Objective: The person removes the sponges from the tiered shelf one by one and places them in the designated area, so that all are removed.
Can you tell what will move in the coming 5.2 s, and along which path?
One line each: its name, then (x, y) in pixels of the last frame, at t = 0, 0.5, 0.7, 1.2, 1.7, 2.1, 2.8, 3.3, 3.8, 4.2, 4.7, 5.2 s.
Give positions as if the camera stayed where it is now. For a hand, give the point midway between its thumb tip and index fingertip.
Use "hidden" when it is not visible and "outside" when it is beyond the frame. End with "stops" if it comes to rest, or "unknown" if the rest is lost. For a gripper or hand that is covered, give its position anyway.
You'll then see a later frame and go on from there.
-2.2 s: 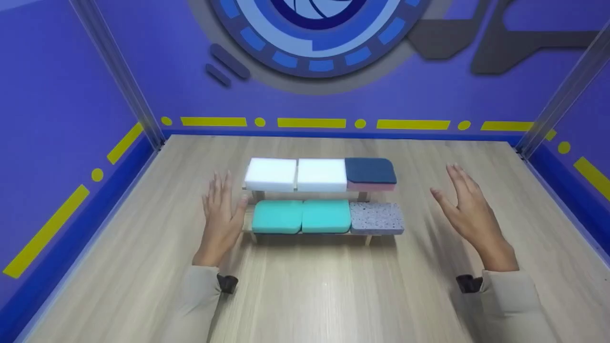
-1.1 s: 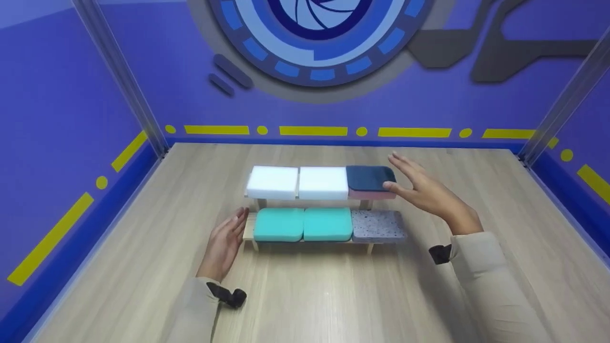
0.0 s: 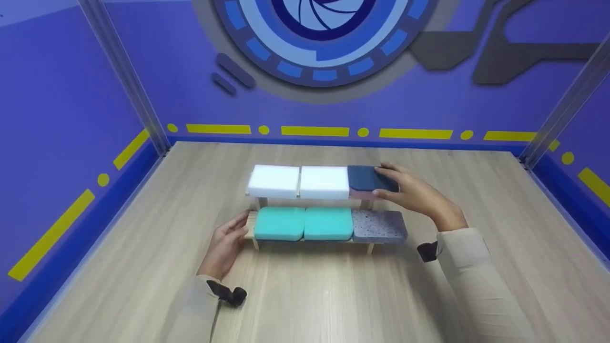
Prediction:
dark blue and pink sponge: (373, 180) (374, 180) (374, 180) (381, 182) (389, 180) (400, 180) (419, 186) (419, 194) (416, 200) (413, 205) stops
right hand: (378, 184) (378, 185) (379, 186) (386, 186) (395, 185) (407, 185) (423, 191) (424, 199) (421, 205) (419, 211) stops

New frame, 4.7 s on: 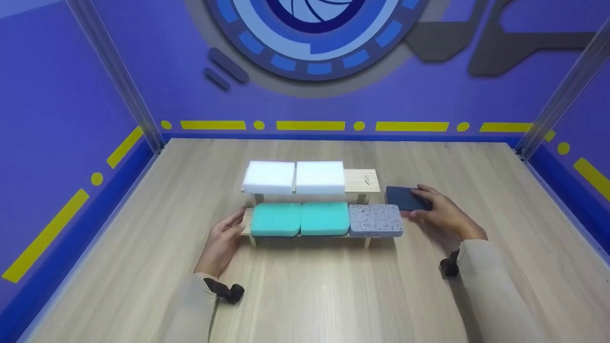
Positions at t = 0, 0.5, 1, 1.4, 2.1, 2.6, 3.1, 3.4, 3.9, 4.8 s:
right hand: (415, 206) (416, 205) (420, 201) (421, 192) (415, 176) (403, 169) (386, 167) (372, 168) (352, 173) (332, 179)

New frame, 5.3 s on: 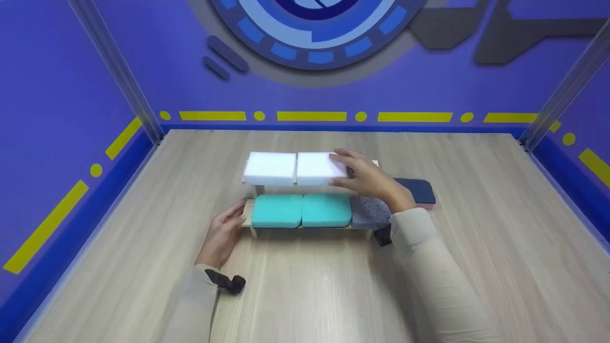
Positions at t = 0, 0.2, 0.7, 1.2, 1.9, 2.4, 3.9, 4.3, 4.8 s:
white foam sponge: (321, 169) (322, 169) (322, 168) (325, 168) (335, 166) (348, 165) (393, 167) (402, 167) (411, 168)
right hand: (333, 172) (333, 172) (333, 173) (336, 171) (347, 170) (361, 168) (405, 172) (413, 173) (421, 173)

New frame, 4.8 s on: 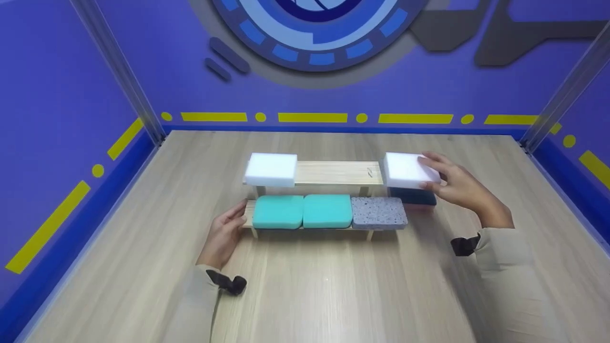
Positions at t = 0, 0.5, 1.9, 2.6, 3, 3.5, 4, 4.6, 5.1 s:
white foam sponge: (412, 170) (422, 172) (451, 183) (460, 186) (462, 189) (461, 192) (460, 196) stops
right hand: (422, 175) (431, 178) (460, 188) (467, 190) (471, 193) (470, 196) (469, 201) (464, 203) (466, 206)

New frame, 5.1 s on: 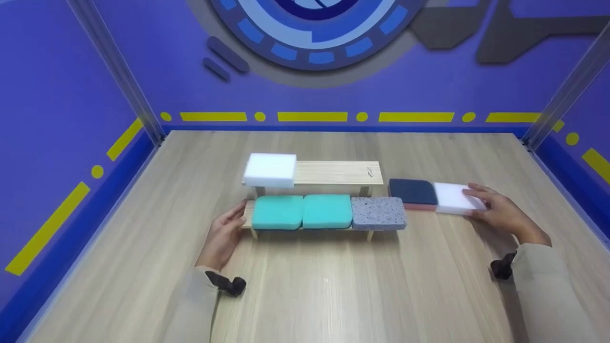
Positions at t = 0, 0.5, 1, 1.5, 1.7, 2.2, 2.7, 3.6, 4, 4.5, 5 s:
right hand: (467, 205) (468, 204) (469, 203) (471, 194) (471, 192) (465, 185) (452, 177) (421, 167) (403, 164) (381, 162) (355, 161)

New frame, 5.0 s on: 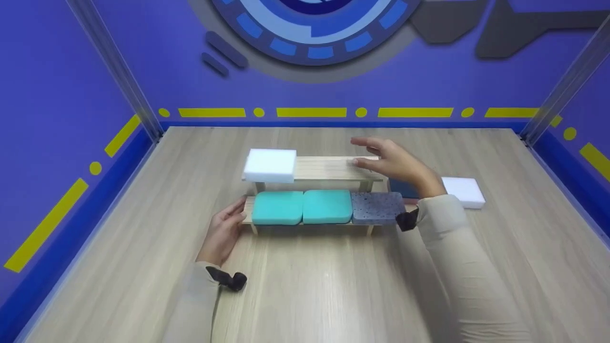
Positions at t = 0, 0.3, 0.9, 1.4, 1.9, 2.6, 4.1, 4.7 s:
white foam sponge: (270, 165) (270, 165) (270, 165) (270, 165) (270, 165) (272, 164) (288, 170) (303, 168)
right hand: (355, 156) (336, 157) (308, 160) (296, 164) (289, 168) (290, 172) (309, 173) (324, 171)

